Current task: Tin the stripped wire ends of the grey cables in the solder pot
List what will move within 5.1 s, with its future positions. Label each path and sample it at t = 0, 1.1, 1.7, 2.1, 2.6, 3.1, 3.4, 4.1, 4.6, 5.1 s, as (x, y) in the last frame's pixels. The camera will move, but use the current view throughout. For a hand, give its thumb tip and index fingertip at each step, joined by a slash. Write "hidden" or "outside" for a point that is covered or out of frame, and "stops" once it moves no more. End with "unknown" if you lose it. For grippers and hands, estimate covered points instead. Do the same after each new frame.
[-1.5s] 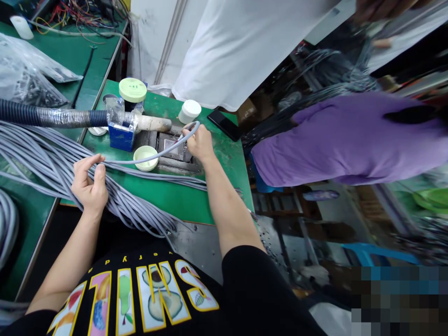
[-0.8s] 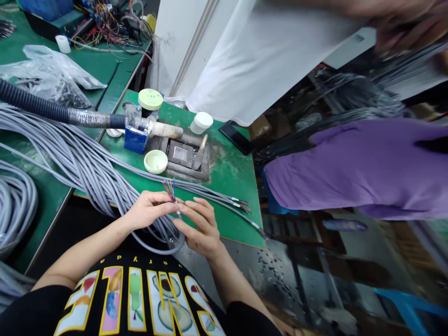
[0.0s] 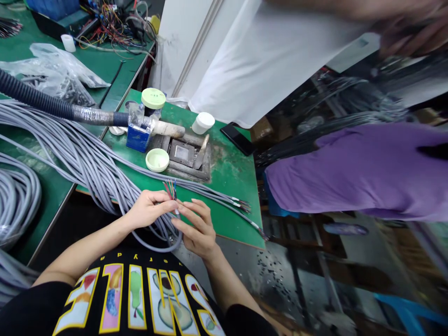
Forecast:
grey cable with stripped wire ends: hidden (208, 184) (207, 190) (207, 206) (205, 252) (208, 248) (213, 242) (198, 217) (191, 199) (191, 201)
left hand: (180, 204)/(177, 214) (185, 186)/(181, 183) (196, 193)/(188, 190) (197, 207)/(196, 191) (209, 198)/(200, 194) (239, 215)/(220, 213) (236, 208)/(217, 210) (188, 181)/(183, 184) (145, 168)/(148, 162) (145, 169)/(149, 163)
right hand: (183, 225)/(170, 223) (188, 247)/(178, 235) (223, 195)/(217, 193) (232, 205)/(231, 200) (218, 235)/(208, 240) (211, 229)/(206, 234) (218, 221)/(209, 212) (186, 170)/(182, 177) (161, 155)/(164, 163) (162, 160)/(164, 167)

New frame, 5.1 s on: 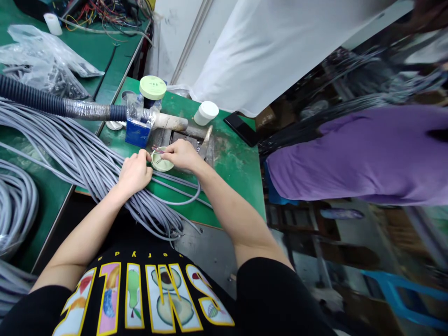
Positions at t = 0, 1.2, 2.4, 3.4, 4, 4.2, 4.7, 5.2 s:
grey cable with stripped wire ends: (195, 197) (206, 180) (206, 180) (216, 211) (210, 218) (209, 217) (197, 233) (179, 228)
left hand: (146, 167)/(149, 160) (145, 168)/(150, 161) (145, 169)/(151, 162) (194, 179)/(189, 170) (209, 188)/(204, 185) (208, 186)/(207, 175) (212, 220)/(206, 225) (189, 212)/(190, 217)
right hand: (163, 156)/(165, 163) (193, 144)/(193, 146) (192, 145)/(192, 147) (208, 168)/(207, 183) (213, 184)/(210, 168) (213, 189)/(212, 168) (202, 194)/(197, 200) (241, 172)/(228, 176)

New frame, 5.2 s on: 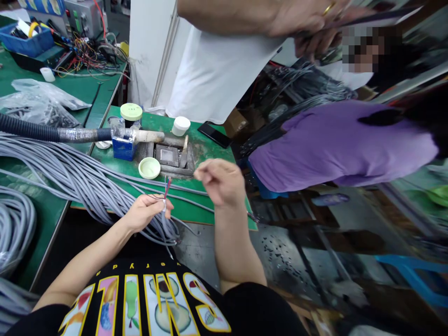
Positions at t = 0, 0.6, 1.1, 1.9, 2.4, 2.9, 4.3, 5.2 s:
grey cable with stripped wire ends: (165, 222) (155, 221) (154, 214) (152, 207) (193, 178) (185, 176) (195, 168) (196, 163)
left hand: (167, 203)/(172, 211) (157, 195)/(158, 208) (155, 193)/(158, 203) (147, 181)/(151, 187) (156, 194)/(161, 196) (159, 197)/(163, 200) (158, 193)/(159, 198) (157, 192)/(158, 197)
right hand: (200, 166)/(195, 171) (182, 162)/(183, 169) (157, 176)/(161, 190) (155, 198)/(143, 195) (174, 153)/(169, 154) (163, 155)/(161, 155) (182, 144)/(177, 145) (187, 144)/(183, 144)

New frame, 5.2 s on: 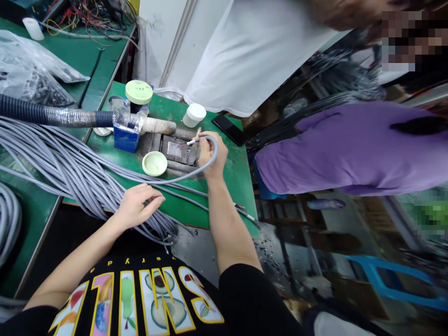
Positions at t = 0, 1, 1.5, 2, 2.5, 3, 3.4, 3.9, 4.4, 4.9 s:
grey cable with stripped wire ends: (209, 163) (202, 245) (206, 245) (211, 216) (197, 186) (200, 188) (212, 219) (197, 227) (198, 231) (201, 233)
left hand: (162, 197)/(163, 201) (196, 206)/(189, 200) (201, 199)/(188, 198) (185, 194)/(181, 190) (170, 194)/(172, 194) (170, 194)/(172, 194) (175, 196)/(176, 193) (207, 206)/(196, 212) (213, 209)/(197, 214) (220, 213)/(201, 218)
right hand: (202, 140)/(196, 139) (198, 214)/(195, 224) (192, 208)/(191, 207) (200, 169)/(205, 180) (185, 149)/(192, 154) (186, 149)/(192, 157) (197, 179)/(188, 165) (188, 205)/(189, 173) (189, 209)/(189, 178) (191, 213)/(188, 190)

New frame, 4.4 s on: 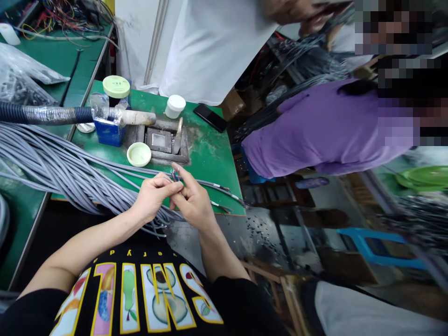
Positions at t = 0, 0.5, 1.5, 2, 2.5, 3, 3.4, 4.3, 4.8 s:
grey cable with stripped wire ends: (214, 203) (214, 203) (196, 199) (185, 221) (184, 221) (197, 220) (189, 208) (170, 186) (179, 177)
left hand: (186, 185)/(176, 193) (192, 187)/(180, 197) (169, 201)/(165, 201) (182, 175)/(173, 172) (185, 168)/(177, 164) (190, 182)/(186, 184) (182, 175)/(172, 176) (157, 189)/(156, 190) (155, 188)/(156, 189)
right hand: (170, 191)/(169, 164) (172, 194)/(169, 174) (224, 189)/(208, 185) (177, 192)/(184, 208) (174, 193)/(183, 210) (189, 183)/(175, 186) (181, 173)/(177, 177) (138, 155)/(142, 160) (157, 140)/(159, 144)

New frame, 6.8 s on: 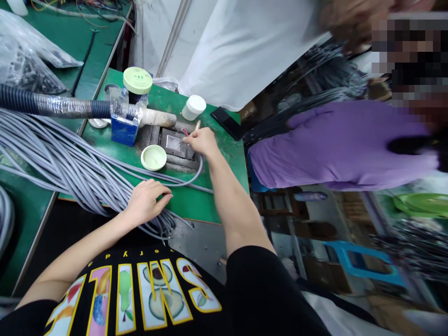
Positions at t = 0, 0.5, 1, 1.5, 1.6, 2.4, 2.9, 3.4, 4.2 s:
grey cable with stripped wire ends: (197, 174) (211, 212) (213, 227) (207, 225) (207, 225) (190, 236) (183, 227) (176, 224) (175, 230)
left hand: (171, 194)/(170, 196) (191, 193)/(187, 182) (207, 187)/(206, 181) (212, 196)/(212, 192) (213, 196)/(210, 194) (203, 228)/(197, 223) (190, 216)/(186, 211) (181, 213)/(182, 210) (180, 220)/(181, 218)
right hand: (184, 140)/(185, 144) (206, 168)/(208, 180) (216, 189)/(202, 185) (213, 191)/(207, 172) (208, 193)/(201, 176) (227, 174)/(222, 187) (196, 185)/(192, 196) (189, 180)/(185, 182) (205, 166)/(204, 171)

